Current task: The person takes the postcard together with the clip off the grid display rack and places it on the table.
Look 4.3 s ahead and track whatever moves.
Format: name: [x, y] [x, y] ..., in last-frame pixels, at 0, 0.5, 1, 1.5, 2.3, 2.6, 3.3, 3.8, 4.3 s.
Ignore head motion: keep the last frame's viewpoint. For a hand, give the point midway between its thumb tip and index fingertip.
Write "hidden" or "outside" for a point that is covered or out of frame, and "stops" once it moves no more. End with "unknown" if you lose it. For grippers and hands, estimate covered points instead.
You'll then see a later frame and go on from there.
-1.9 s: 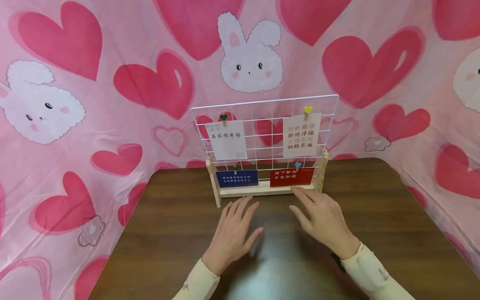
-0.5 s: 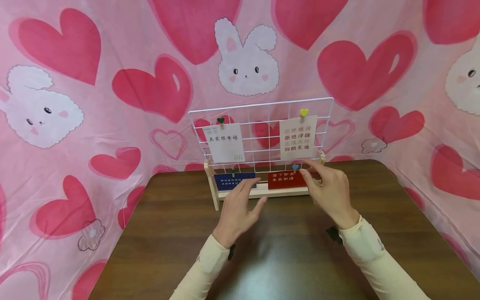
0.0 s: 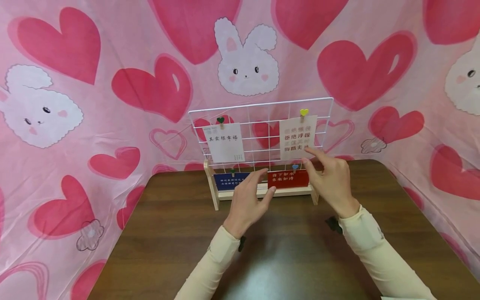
white postcard with red and grey text: [298, 137] [298, 137] [298, 137] [298, 137] [298, 137] [298, 137] [296, 138] [294, 140] [289, 148]
left hand: [272, 179] [278, 169] [280, 162] [281, 154] [285, 146] [284, 145] [282, 139] [282, 139] [275, 147]
right hand: [306, 155] [307, 142] [313, 126] [312, 110] [305, 107] [304, 109] [304, 112] [305, 110] [308, 120]

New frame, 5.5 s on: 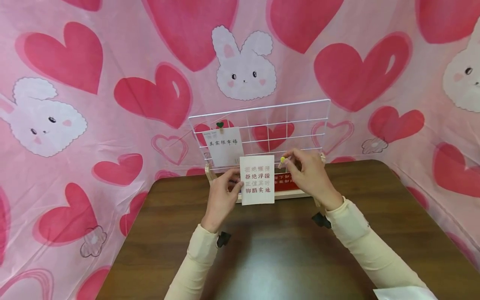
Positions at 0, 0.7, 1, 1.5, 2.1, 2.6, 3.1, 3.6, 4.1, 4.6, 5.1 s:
white postcard with red and grey text: [257, 179] [237, 191] [232, 198] [221, 206] [206, 216] [199, 224] [200, 232] [205, 239] stops
yellow heart clip: [283, 161] [266, 180] [260, 187] [252, 195] [240, 203] [237, 208] [231, 209] stops
left hand: [243, 178] [223, 190] [217, 197] [207, 204] [192, 214] [184, 223] [186, 231] [192, 238] [192, 240] [190, 219] [194, 188]
right hand: [285, 161] [267, 180] [261, 187] [251, 195] [240, 203] [236, 209] [231, 210] [231, 210] [230, 209] [229, 205] [222, 190]

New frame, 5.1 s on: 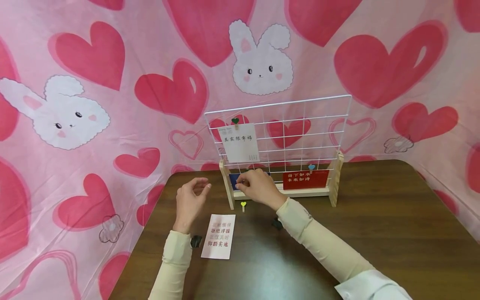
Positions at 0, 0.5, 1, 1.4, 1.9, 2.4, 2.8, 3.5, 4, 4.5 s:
white postcard with black text: [239, 143] [239, 143] [239, 143] [239, 143] [239, 143] [237, 145] [237, 146] [233, 160] [238, 181] [244, 202]
green heart clip: [235, 122] [235, 122] [235, 122] [235, 122] [235, 122] [235, 122] [235, 122] [243, 133] [256, 149] [263, 167]
left hand: [208, 184] [219, 166] [222, 156] [222, 151] [223, 148] [223, 147] [223, 148] [218, 165] [222, 185] [227, 205]
right hand: [236, 186] [234, 164] [235, 144] [234, 128] [232, 119] [233, 118] [234, 117] [243, 129] [256, 146] [263, 163]

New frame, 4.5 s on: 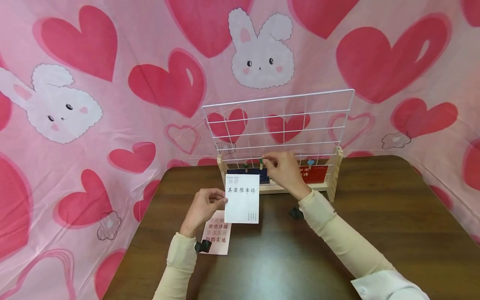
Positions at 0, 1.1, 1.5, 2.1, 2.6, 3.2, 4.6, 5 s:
white postcard with black text: [242, 198] [249, 225] [250, 229] [249, 233] [249, 232] [260, 232] stops
green heart clip: [262, 163] [260, 189] [258, 195] [256, 199] [257, 201] [257, 199] hidden hidden
left hand: [226, 202] [234, 227] [236, 230] [234, 233] [233, 234] [251, 200] [286, 172] [286, 171]
right hand: [262, 159] [261, 188] [257, 195] [256, 198] [257, 199] [270, 180] [309, 159] [310, 158]

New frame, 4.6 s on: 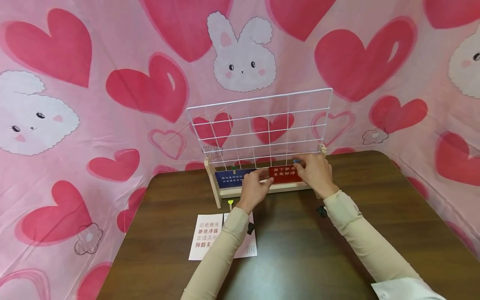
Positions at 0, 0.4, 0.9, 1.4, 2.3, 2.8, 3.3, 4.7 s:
red postcard with white text: [287, 174] [287, 174] [288, 174] [288, 174] [284, 185] [279, 197] [278, 203] [280, 205]
blue heart clip: [296, 162] [296, 160] [296, 162] [297, 162] [298, 165] [303, 172] [307, 190] [304, 200]
left hand: [272, 175] [272, 173] [272, 171] [271, 172] [263, 182] [259, 193] [258, 198] [258, 203]
right hand: [295, 161] [296, 159] [297, 159] [299, 159] [301, 161] [306, 170] [307, 188] [306, 197]

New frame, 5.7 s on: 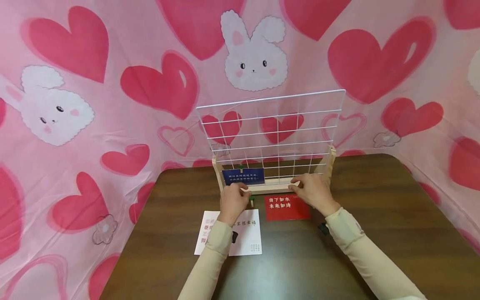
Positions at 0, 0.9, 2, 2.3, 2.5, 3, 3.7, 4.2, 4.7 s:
dark blue postcard with white text: [244, 177] [244, 177] [237, 178] [237, 179] [237, 178] [239, 178] [265, 192] [290, 220] [295, 237]
green heart clip: [241, 167] [241, 167] [241, 168] [241, 168] [241, 168] [242, 164] [290, 160] [312, 181] [316, 200]
left hand: [249, 191] [232, 174] [224, 175] [224, 175] [224, 175] [225, 175] [245, 187] [269, 210] [275, 224]
right hand: [292, 185] [265, 181] [240, 167] [240, 166] [240, 166] [240, 164] [292, 162] [313, 183] [317, 200]

